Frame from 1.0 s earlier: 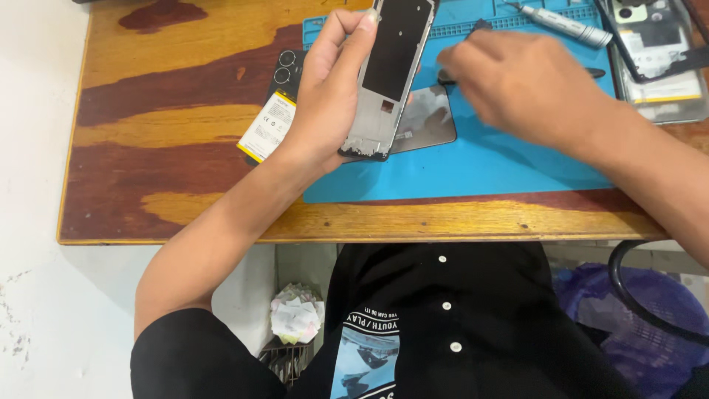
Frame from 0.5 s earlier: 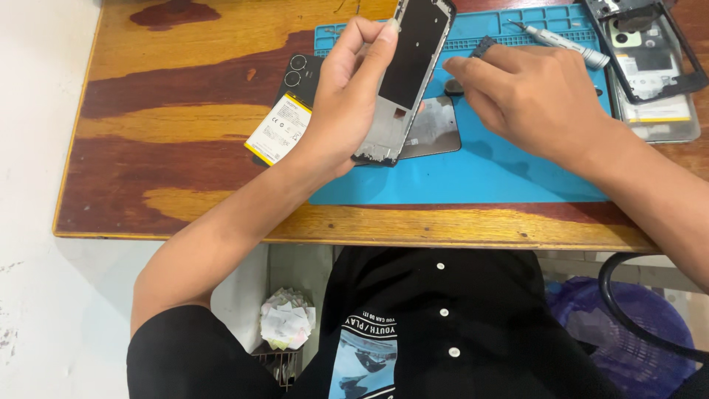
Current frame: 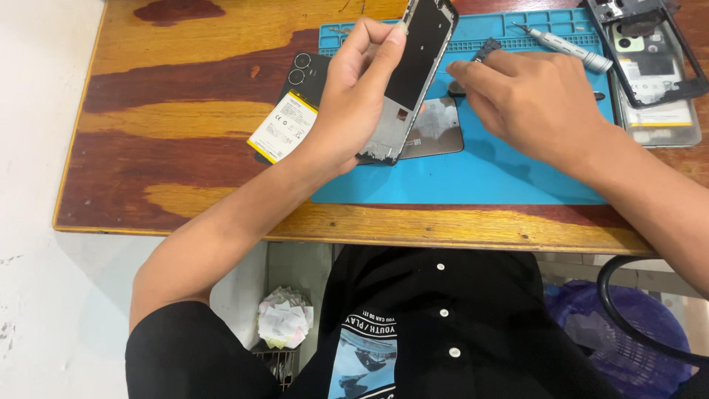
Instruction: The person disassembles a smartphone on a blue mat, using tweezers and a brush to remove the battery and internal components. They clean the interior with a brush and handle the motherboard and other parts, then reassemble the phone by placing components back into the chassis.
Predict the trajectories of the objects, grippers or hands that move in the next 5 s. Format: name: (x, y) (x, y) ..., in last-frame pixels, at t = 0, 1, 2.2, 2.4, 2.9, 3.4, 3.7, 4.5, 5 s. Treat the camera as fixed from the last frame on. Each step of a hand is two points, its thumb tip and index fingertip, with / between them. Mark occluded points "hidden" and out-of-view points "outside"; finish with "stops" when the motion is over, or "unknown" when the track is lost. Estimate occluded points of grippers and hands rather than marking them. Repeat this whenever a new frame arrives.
phone chassis with black and silver plate: (408, 79) (411, 89) (411, 90) (410, 91) (407, 101) (403, 106) (399, 108) stops
left hand: (400, 33)/(410, 47) (407, 54)/(406, 67) (405, 56)/(405, 70) (403, 57)/(402, 70) (399, 62)/(408, 74) (386, 59)/(400, 77) (382, 57)/(397, 80) (380, 59)/(393, 80) (393, 73)/(394, 94)
right hand: (469, 87)/(454, 69) (454, 143)/(458, 136) (444, 193)/(440, 180) (441, 194)/(438, 182) (454, 93)/(464, 84) (462, 51)/(478, 40) (457, 53)/(475, 42) (456, 55)/(474, 45) (453, 65)/(473, 56)

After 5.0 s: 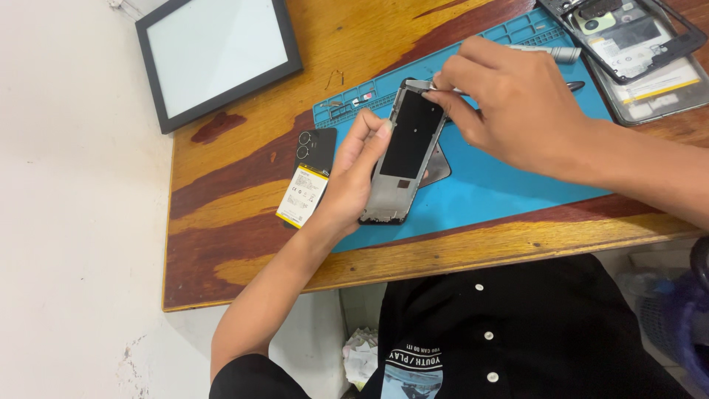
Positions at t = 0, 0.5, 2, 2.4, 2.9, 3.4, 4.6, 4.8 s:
phone chassis with black and silver plate: (403, 152) (406, 154) (391, 144) (392, 145) (394, 147) (399, 155) (397, 154) (394, 153)
small metal scraping blade: (420, 84) (418, 110) (432, 86) (429, 90) (431, 91) (440, 102) hidden hidden
left hand: (385, 123)/(392, 138) (399, 134)/(400, 148) (366, 114)/(381, 125) (366, 115)/(382, 126) (372, 116)/(386, 129) (384, 120)/(396, 134) (383, 130)/(391, 140) (378, 130)/(385, 140)
right hand: (435, 99)/(449, 88) (429, 125)/(448, 115) (451, 97)/(446, 83) (446, 101)/(442, 88) (444, 102)/(441, 96) (453, 111)/(450, 94) (472, 122)/(454, 111) (462, 132)/(445, 120)

